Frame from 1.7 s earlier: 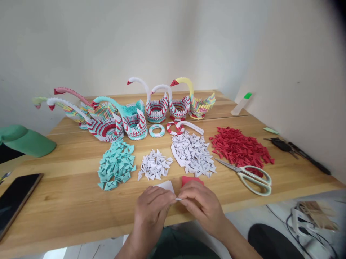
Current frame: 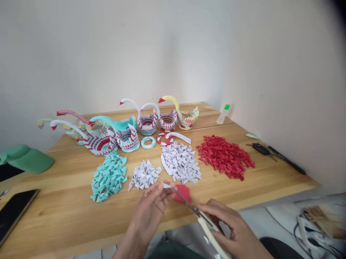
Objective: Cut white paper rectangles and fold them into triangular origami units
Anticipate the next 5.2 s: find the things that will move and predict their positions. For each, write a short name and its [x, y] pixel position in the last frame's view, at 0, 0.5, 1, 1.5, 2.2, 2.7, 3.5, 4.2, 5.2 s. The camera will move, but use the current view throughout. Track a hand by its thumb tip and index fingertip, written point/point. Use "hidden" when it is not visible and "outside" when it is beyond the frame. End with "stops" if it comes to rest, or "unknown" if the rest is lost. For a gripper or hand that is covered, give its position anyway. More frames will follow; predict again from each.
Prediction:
white-handled scissors: [201, 217] [186, 214] [165, 199] [164, 209] [164, 207] [166, 211] [162, 208] [165, 212] [220, 177]
folded white paper triangle: [167, 186] [157, 189] [149, 185] [138, 186] [145, 188] [137, 184] [143, 188] [139, 187] [142, 184]
left hand: [165, 184]/[167, 184] [153, 185]/[157, 187] [146, 181]/[149, 182] [133, 180]/[137, 183] [139, 183]/[144, 184] [133, 179]/[138, 180] [139, 183]/[143, 185] [135, 181]/[140, 184] [137, 180]/[140, 183]
right hand: [206, 226]/[195, 208] [193, 223]/[183, 207] [177, 209]/[166, 194] [171, 218]/[164, 204] [175, 213]/[163, 202] [175, 221]/[166, 208] [172, 217]/[162, 204] [173, 220]/[164, 208] [218, 180]/[217, 175]

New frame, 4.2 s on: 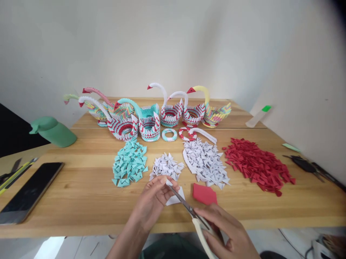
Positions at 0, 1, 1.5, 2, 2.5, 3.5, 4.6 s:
white-handled scissors: [195, 216] [256, 188] stops
folded white paper triangle: [168, 183] [171, 180] [185, 194] [169, 184] [174, 189] [180, 190] [187, 207]
left hand: [168, 177]/[171, 180] [169, 176]/[169, 179] [182, 190]/[183, 195] [166, 186]/[168, 190] [154, 174]/[159, 172] [168, 202]/[175, 200] [178, 206]/[184, 209]
right hand: [205, 226]/[195, 211] [257, 193]/[253, 186] [193, 195]/[188, 198] [189, 219]/[180, 220] unknown

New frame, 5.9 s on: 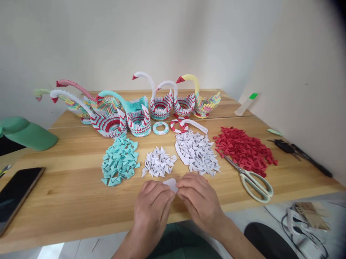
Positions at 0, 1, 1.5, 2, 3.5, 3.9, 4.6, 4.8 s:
white paper rectangle: [170, 184] [170, 184] [170, 184] [170, 184] [168, 191] [171, 190] [178, 190] [177, 191]
left hand: [170, 193]/[176, 199] [172, 191]/[174, 202] [169, 192]/[167, 205] [149, 169]/[153, 167] [162, 181]/[167, 177] [168, 188]/[174, 183] [174, 193]/[175, 193] [176, 198]/[178, 193]
right hand: [182, 190]/[177, 196] [179, 192]/[179, 204] [182, 194]/[181, 205] [186, 245]/[190, 247] [177, 195]/[171, 198] [180, 185]/[177, 188] [184, 188]/[183, 193] [185, 190]/[184, 193]

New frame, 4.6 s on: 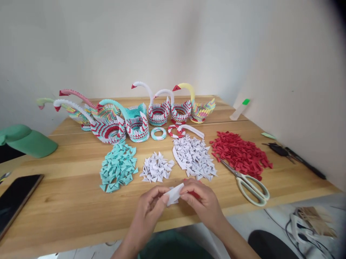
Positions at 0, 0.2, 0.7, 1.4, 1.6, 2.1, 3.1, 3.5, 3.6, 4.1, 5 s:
white paper rectangle: [174, 194] [174, 194] [175, 193] [175, 193] [175, 194] [174, 193] [174, 188] [169, 186] [168, 187] [170, 195] [172, 198]
left hand: [171, 197]/[172, 197] [173, 202]/[175, 197] [173, 198]/[173, 200] [175, 197]/[174, 200] [175, 197]/[174, 200] [176, 196]/[175, 199] [173, 192]/[169, 202] [163, 184]/[162, 195] [160, 182]/[160, 192] [167, 190]/[164, 204] [170, 201]/[167, 216]
right hand: [181, 192]/[180, 197] [182, 193]/[181, 197] [181, 190]/[179, 191] [181, 189]/[180, 194] [181, 189]/[181, 194] [181, 189]/[181, 193] [177, 187]/[182, 197] [178, 188]/[176, 200] [175, 192]/[176, 205] [185, 191]/[178, 190] [174, 196]/[172, 194]

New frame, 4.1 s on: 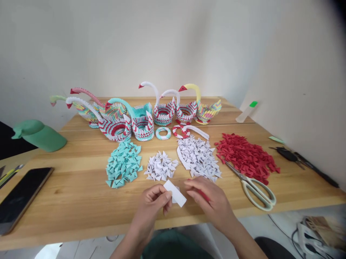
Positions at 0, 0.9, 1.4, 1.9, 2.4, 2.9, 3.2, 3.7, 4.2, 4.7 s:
white paper rectangle: [175, 194] [177, 196] [178, 197] [178, 198] [180, 202] [179, 194] [177, 190] stops
left hand: [172, 189]/[168, 202] [175, 200]/[171, 214] [174, 196]/[176, 206] [176, 199]/[175, 211] [178, 202]/[176, 216] [178, 198]/[176, 198] [175, 194]/[173, 193] [176, 190]/[176, 199] [175, 194]/[177, 205] [177, 195]/[178, 208]
right hand: [190, 191]/[183, 189] [179, 195]/[176, 193] [180, 195]/[175, 197] [181, 194]/[181, 198] [181, 193]/[183, 201] [187, 192]/[181, 189] [188, 194]/[179, 190] [186, 200]/[177, 203] [186, 193]/[182, 197] [183, 190]/[187, 197]

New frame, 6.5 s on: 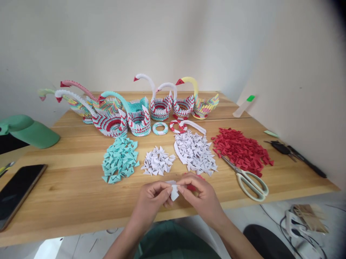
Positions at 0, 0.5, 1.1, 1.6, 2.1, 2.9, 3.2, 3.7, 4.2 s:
white paper rectangle: [175, 192] [174, 191] [174, 189] [174, 190] [172, 185] stops

